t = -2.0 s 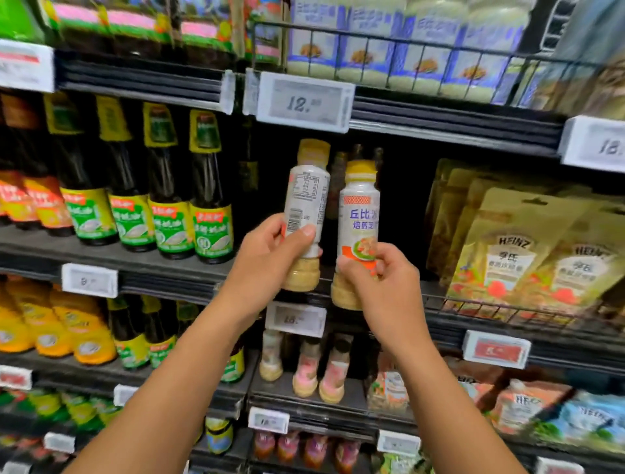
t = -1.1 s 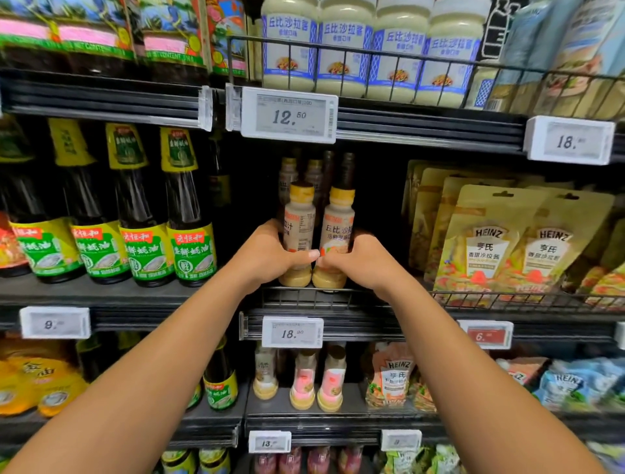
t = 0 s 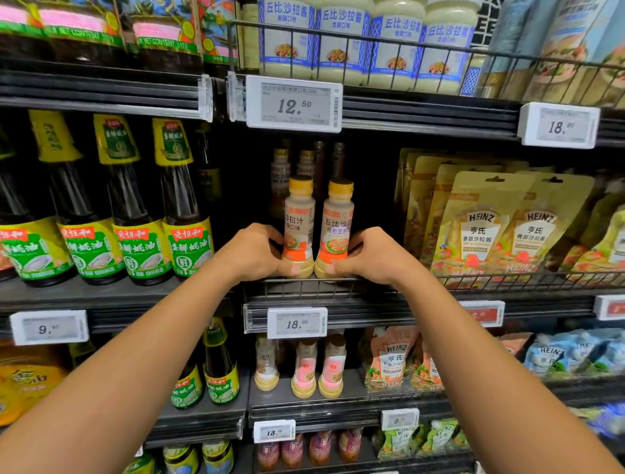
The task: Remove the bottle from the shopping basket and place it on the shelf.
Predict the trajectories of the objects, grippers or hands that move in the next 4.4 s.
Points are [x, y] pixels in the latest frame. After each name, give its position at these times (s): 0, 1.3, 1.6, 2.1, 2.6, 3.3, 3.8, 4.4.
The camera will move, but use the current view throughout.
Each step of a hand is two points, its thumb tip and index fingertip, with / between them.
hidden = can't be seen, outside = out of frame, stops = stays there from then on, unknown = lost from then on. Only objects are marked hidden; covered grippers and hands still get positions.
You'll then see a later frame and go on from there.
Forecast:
yellow-capped sesame dressing bottle: [335, 229] [351, 196] [348, 193] [349, 190] [349, 189] [352, 185] [352, 185] hidden
yellow-capped sesame dressing bottle: [299, 227] [325, 192] [323, 189] [324, 187] [325, 185] [327, 185] [327, 185] hidden
left hand: [305, 271]/[287, 244] [323, 207]/[317, 206] [326, 207]/[317, 205] [329, 205]/[321, 200] [333, 203]/[324, 202] [312, 220]/[307, 216] [264, 274]/[253, 266] outside
right hand: [323, 271]/[334, 251] [346, 226]/[354, 215] [344, 219]/[351, 210] [342, 214]/[351, 210] [337, 215]/[348, 209] [317, 216]/[317, 212] [263, 263]/[268, 255] outside

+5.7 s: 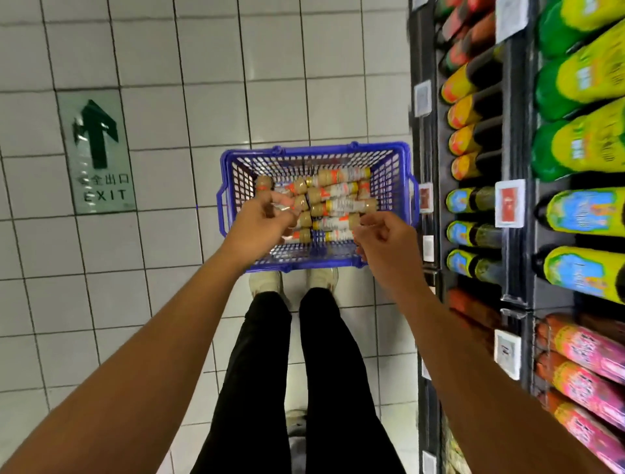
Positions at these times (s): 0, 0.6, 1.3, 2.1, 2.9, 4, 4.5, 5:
yellow-capped sesame dressing bottle: [264, 189] [264, 189] [265, 190] [279, 194] [351, 141] hidden hidden hidden
yellow-capped sesame dressing bottle: [333, 192] [333, 192] [332, 191] [310, 205] [385, 172] hidden hidden hidden
left hand: [293, 215]/[293, 207] [290, 216]/[292, 216] [277, 202]/[254, 193] [287, 209]/[277, 205] [348, 167]/[339, 151] unknown
right hand: [355, 224]/[358, 224] [329, 215]/[330, 215] [311, 184]/[314, 197] [302, 206]/[303, 210] [358, 197]/[367, 181] unknown

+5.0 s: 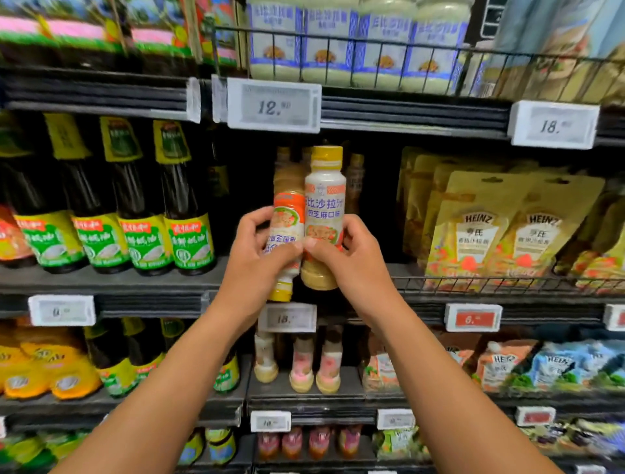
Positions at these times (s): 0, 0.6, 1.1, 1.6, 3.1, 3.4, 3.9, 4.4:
yellow-capped sesame dressing bottle: [286, 235] [276, 226] [272, 234] [273, 217] [282, 196] [281, 192] stops
yellow-capped sesame dressing bottle: [323, 217] [316, 212] [314, 223] [315, 224] [309, 199] [308, 196] [307, 192] [306, 191]
left hand: [301, 244]/[281, 212] [285, 230]/[277, 204] [282, 243]/[279, 220] [284, 211]/[270, 184] [289, 220]/[271, 205] [288, 213]/[270, 200] [284, 209]/[271, 200] [284, 205]/[269, 198]
right hand: [306, 242]/[316, 224] [299, 231]/[308, 226] [297, 249]/[309, 233] [299, 251]/[310, 232] [298, 230]/[307, 211] [300, 224]/[310, 210] [300, 220]/[307, 211] [298, 216]/[308, 206]

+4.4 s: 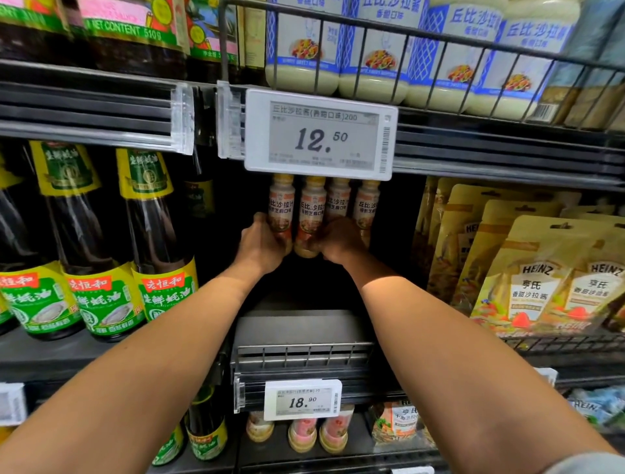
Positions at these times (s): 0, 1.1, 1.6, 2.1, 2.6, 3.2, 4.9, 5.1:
left hand: [286, 233]/[267, 223] [287, 267]/[278, 250] [203, 343]/[195, 328] outside outside outside outside outside
right hand: [300, 245]/[311, 231] [296, 255]/[300, 261] [229, 321]/[229, 322] outside outside outside outside outside

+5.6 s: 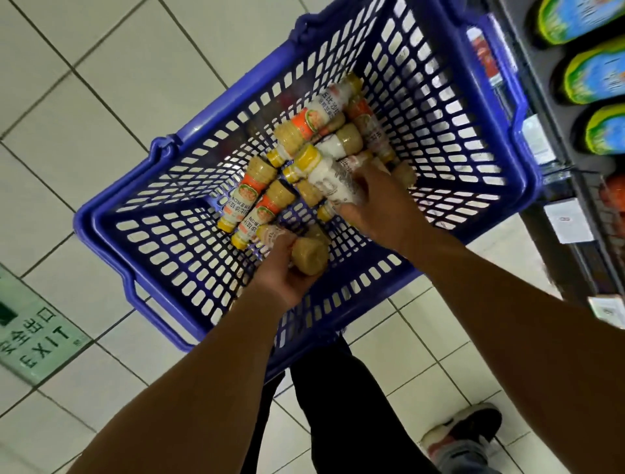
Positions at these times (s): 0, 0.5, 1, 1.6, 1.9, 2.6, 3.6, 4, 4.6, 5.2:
yellow-capped sesame dressing bottle: [293, 247] [304, 240] hidden hidden hidden hidden hidden hidden hidden hidden
yellow-capped sesame dressing bottle: [330, 179] [383, 231] hidden hidden hidden hidden hidden hidden hidden hidden
left hand: [300, 234]/[306, 242] [318, 266]/[317, 244] unknown
right hand: [335, 206]/[345, 182] [384, 251]/[363, 229] unknown

